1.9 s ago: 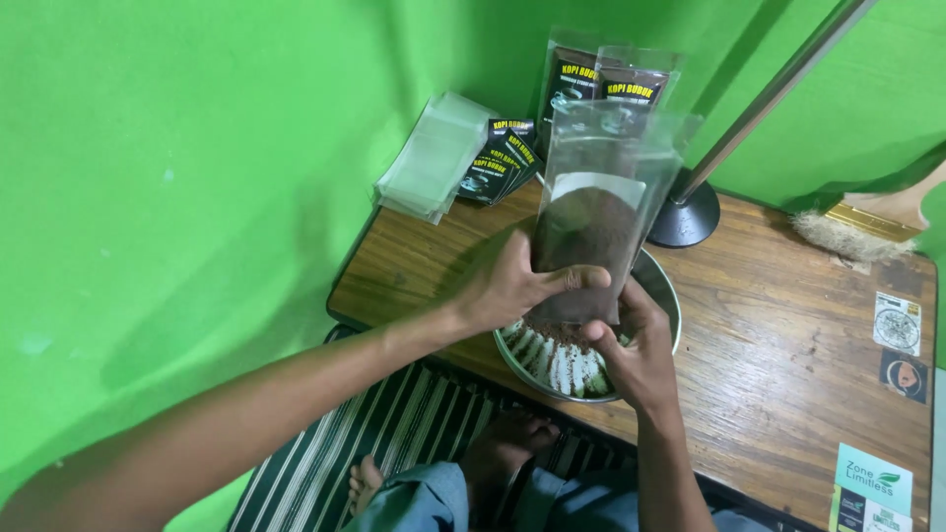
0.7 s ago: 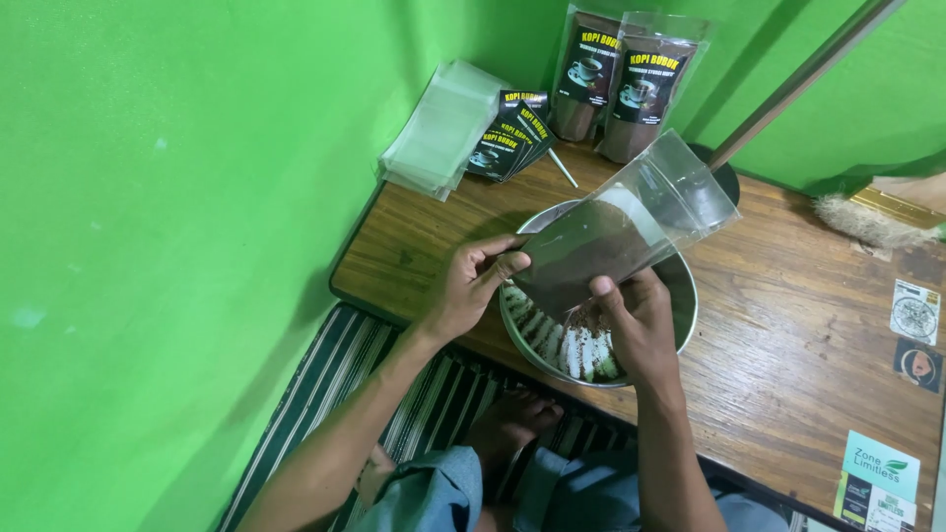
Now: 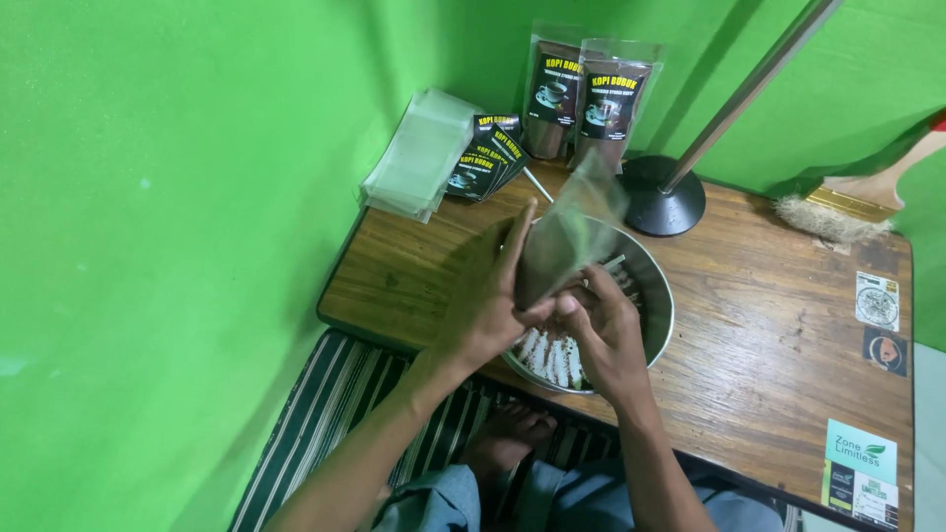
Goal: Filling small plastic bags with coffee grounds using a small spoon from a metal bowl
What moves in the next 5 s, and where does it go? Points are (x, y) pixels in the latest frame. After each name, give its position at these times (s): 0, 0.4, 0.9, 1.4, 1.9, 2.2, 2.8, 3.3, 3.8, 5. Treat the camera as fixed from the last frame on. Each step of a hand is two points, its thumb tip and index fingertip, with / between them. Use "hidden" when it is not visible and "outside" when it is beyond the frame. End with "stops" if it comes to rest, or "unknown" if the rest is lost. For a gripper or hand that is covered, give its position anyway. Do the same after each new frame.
clear plastic pouch of coffee grounds: (565, 236) (554, 255) (508, 233) (521, 258) (495, 251) (492, 256) (512, 266) (503, 245) (507, 246) (499, 245)
small pale green plastic spoon: (610, 266) (610, 266) (610, 266) (581, 278) (558, 280) (560, 282) (573, 260) (557, 283) (541, 276) (530, 285)
left hand: (556, 300)/(535, 199) (575, 316)/(554, 238) (531, 289)/(506, 204) (529, 294)/(521, 215) (513, 291)/(491, 217) (517, 299)/(489, 216) (527, 294)/(530, 212) (525, 278)/(501, 202) (521, 272)/(506, 202) (530, 287)/(499, 197)
right hand: (557, 298)/(558, 259) (532, 317)/(570, 240) (588, 288)/(596, 257) (605, 269)/(599, 255) (582, 264)/(568, 285) (589, 271)/(572, 277) (648, 247)/(612, 244) (585, 267)/(575, 271) (576, 258)/(574, 258) (569, 262)/(565, 272)

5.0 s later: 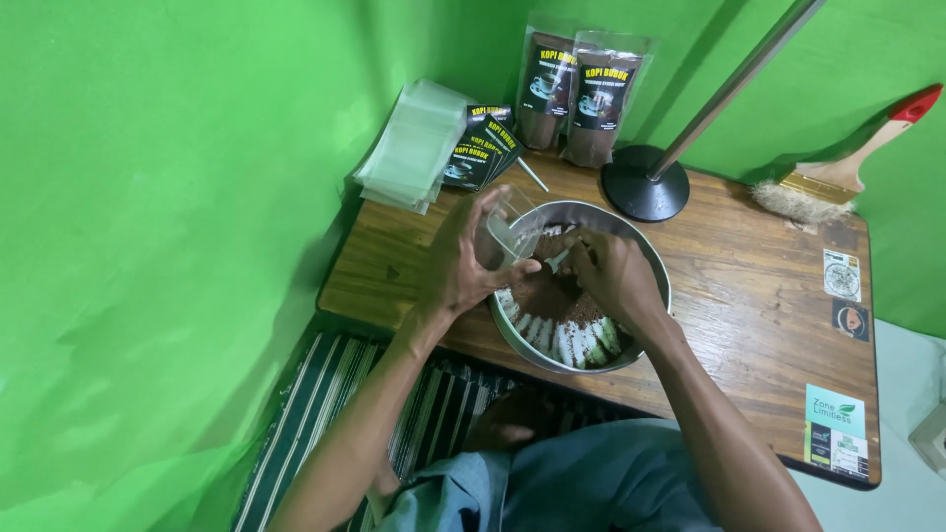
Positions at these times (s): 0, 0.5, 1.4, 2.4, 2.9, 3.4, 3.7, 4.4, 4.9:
clear plastic pouch of coffee grounds: (507, 231) (507, 221) (494, 225) (497, 242) (496, 229) (490, 228) (505, 250) (503, 230) (504, 252)
small pale green plastic spoon: (560, 259) (578, 241) (571, 252) (591, 223) (577, 259) (576, 259) (569, 230) (568, 261) (592, 225)
left hand: (540, 269)/(505, 184) (534, 252)/(507, 180) (520, 262)/(492, 187) (520, 260)/(509, 186) (528, 259)/(498, 179) (505, 250)/(487, 189) (526, 265)/(523, 192) (529, 262)/(502, 182) (531, 257)/(522, 204)
right hand: (572, 246)/(567, 256) (606, 224)/(582, 233) (586, 238)/(573, 245) (635, 207)/(604, 212) (588, 248)/(578, 263) (600, 242)/(583, 253) (612, 220)/(583, 224) (579, 247)/(571, 266) (642, 212)/(611, 217)

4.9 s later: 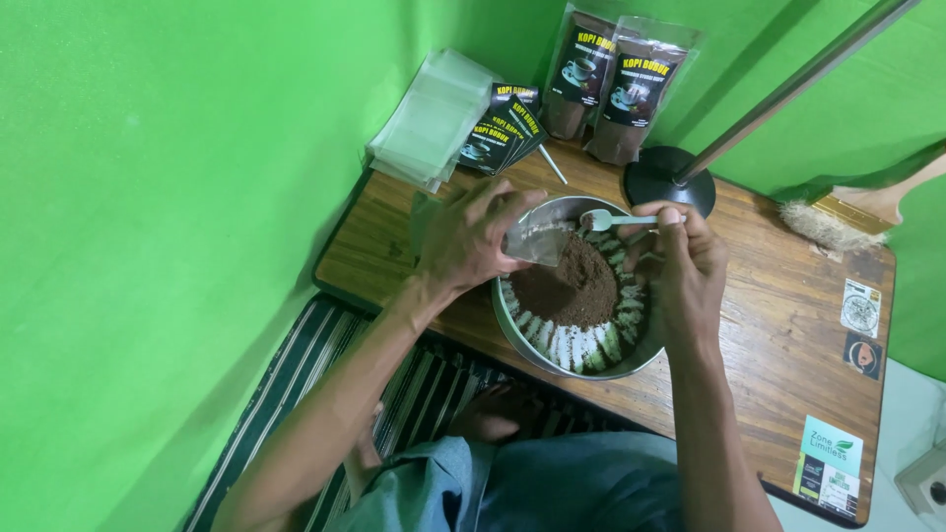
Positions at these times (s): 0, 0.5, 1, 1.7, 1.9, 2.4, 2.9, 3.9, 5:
clear plastic pouch of coffee grounds: (520, 238) (523, 210) (522, 208) (530, 218) (514, 206) (525, 208) (533, 222) (509, 210) (516, 211)
small pale green plastic spoon: (618, 220) (592, 253) (603, 247) (589, 255) (598, 243) (588, 254) (612, 219) (610, 261) (599, 248)
left hand: (547, 247)/(546, 189) (545, 243)/(531, 167) (544, 237)/(532, 162) (551, 257)/(543, 166) (544, 235)/(523, 161) (554, 244)/(533, 165) (564, 244)/(552, 172) (539, 234)/(514, 160) (542, 243)/(521, 158)
right hand: (673, 213)/(639, 214) (603, 243)/(590, 258) (636, 230)/(611, 238) (600, 242)/(589, 254) (617, 228)/(599, 241) (609, 240)/(588, 249) (666, 212)/(634, 208) (622, 247)/(612, 265) (610, 236)/(599, 251)

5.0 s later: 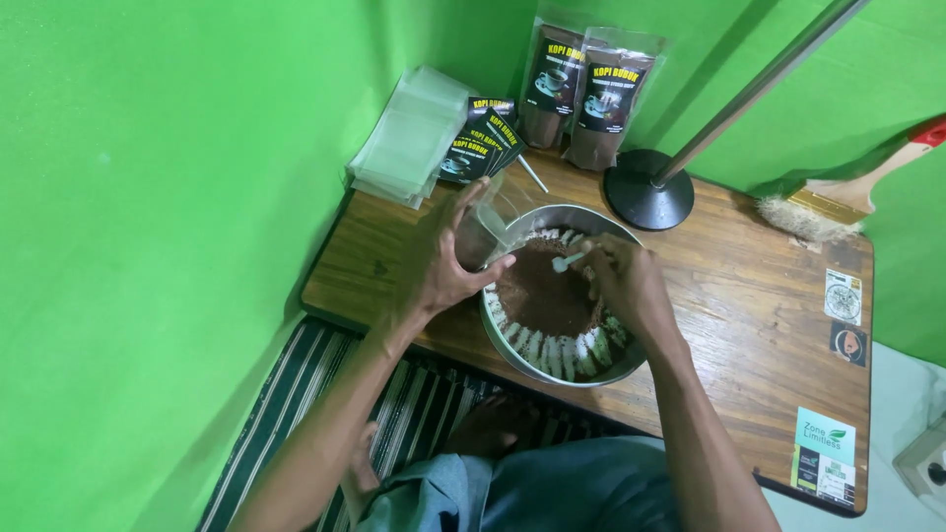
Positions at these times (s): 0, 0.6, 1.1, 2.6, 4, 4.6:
clear plastic pouch of coffee grounds: (486, 229) (483, 220) (501, 246) (511, 247) (512, 254) (491, 228)
small pale green plastic spoon: (571, 260) (560, 272) (577, 228) (562, 232) (561, 239) (577, 261)
left hand: (514, 258)/(487, 177) (522, 255)/(481, 172) (533, 262)/(518, 191) (536, 266)/(537, 191) (521, 247)/(539, 195) (523, 254)/(497, 180)
right hand: (580, 247)/(570, 263) (571, 255)/(561, 273) (625, 220)/(594, 222) (605, 223)/(579, 222) (602, 229)/(577, 233) (594, 249)/(581, 268)

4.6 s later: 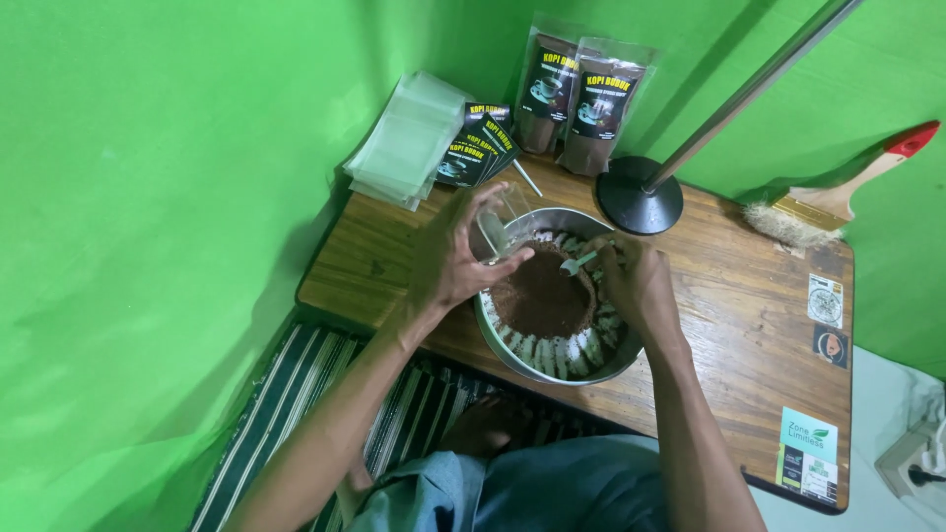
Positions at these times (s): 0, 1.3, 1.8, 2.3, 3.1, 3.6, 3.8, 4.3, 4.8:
clear plastic pouch of coffee grounds: (497, 226) (505, 236) (487, 212) (488, 205) (504, 221) (493, 209) (487, 209) (508, 239) (496, 219)
small pale green plastic spoon: (581, 260) (604, 224) (571, 256) (565, 260) (617, 223) (555, 261) (566, 251) (601, 228) (573, 270)
left hand: (528, 252)/(503, 180) (508, 239)/(520, 189) (521, 246)/(495, 175) (519, 223)/(483, 162) (521, 241)/(506, 175) (527, 234)/(491, 159) (518, 228)/(484, 167) (516, 252)/(521, 187) (524, 251)/(502, 174)
right hand: (598, 248)/(585, 267) (650, 212)/(625, 216) (584, 244)/(575, 257) (582, 243)/(568, 256) (671, 208)/(638, 211) (571, 249)/(558, 260) (586, 236)/(567, 243) (642, 213)/(615, 217) (594, 255)/(581, 268)

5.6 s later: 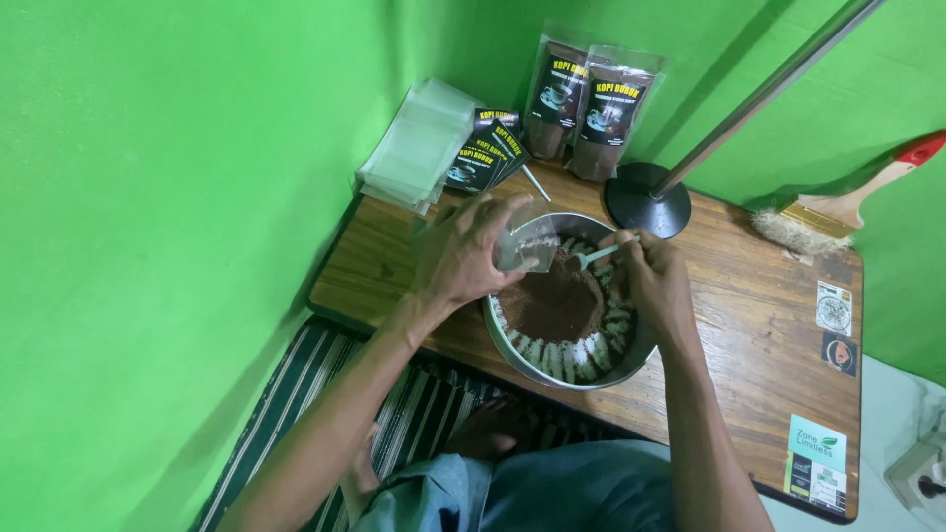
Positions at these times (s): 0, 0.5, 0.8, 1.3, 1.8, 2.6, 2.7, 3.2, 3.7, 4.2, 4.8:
clear plastic pouch of coffee grounds: (514, 241) (514, 237) (503, 227) (518, 227) (520, 251) (486, 216) (477, 212) (483, 207) (476, 217) (486, 242) (491, 240)
small pale green plastic spoon: (596, 256) (606, 238) (579, 259) (562, 282) (564, 239) (558, 269) (562, 265) (559, 271) (550, 277) (557, 264) (561, 270)
left hand: (531, 261)/(526, 195) (531, 259)/(526, 189) (535, 248)/(514, 177) (550, 256)/(525, 185) (536, 238)/(539, 199) (523, 233)/(497, 178) (519, 227)/(485, 167) (515, 224)/(483, 170) (497, 257)/(489, 191) (511, 268)/(493, 182) (519, 263)/(498, 203)
right hand: (626, 235)/(599, 245) (644, 223)/(620, 225) (598, 242)/(582, 257) (579, 266)/(565, 280) (601, 235)/(579, 234) (577, 253)/(560, 270) (580, 249)/(567, 266) (575, 258)/(565, 273) (563, 265)/(564, 286) (573, 254)/(565, 269) (575, 257)/(568, 274)

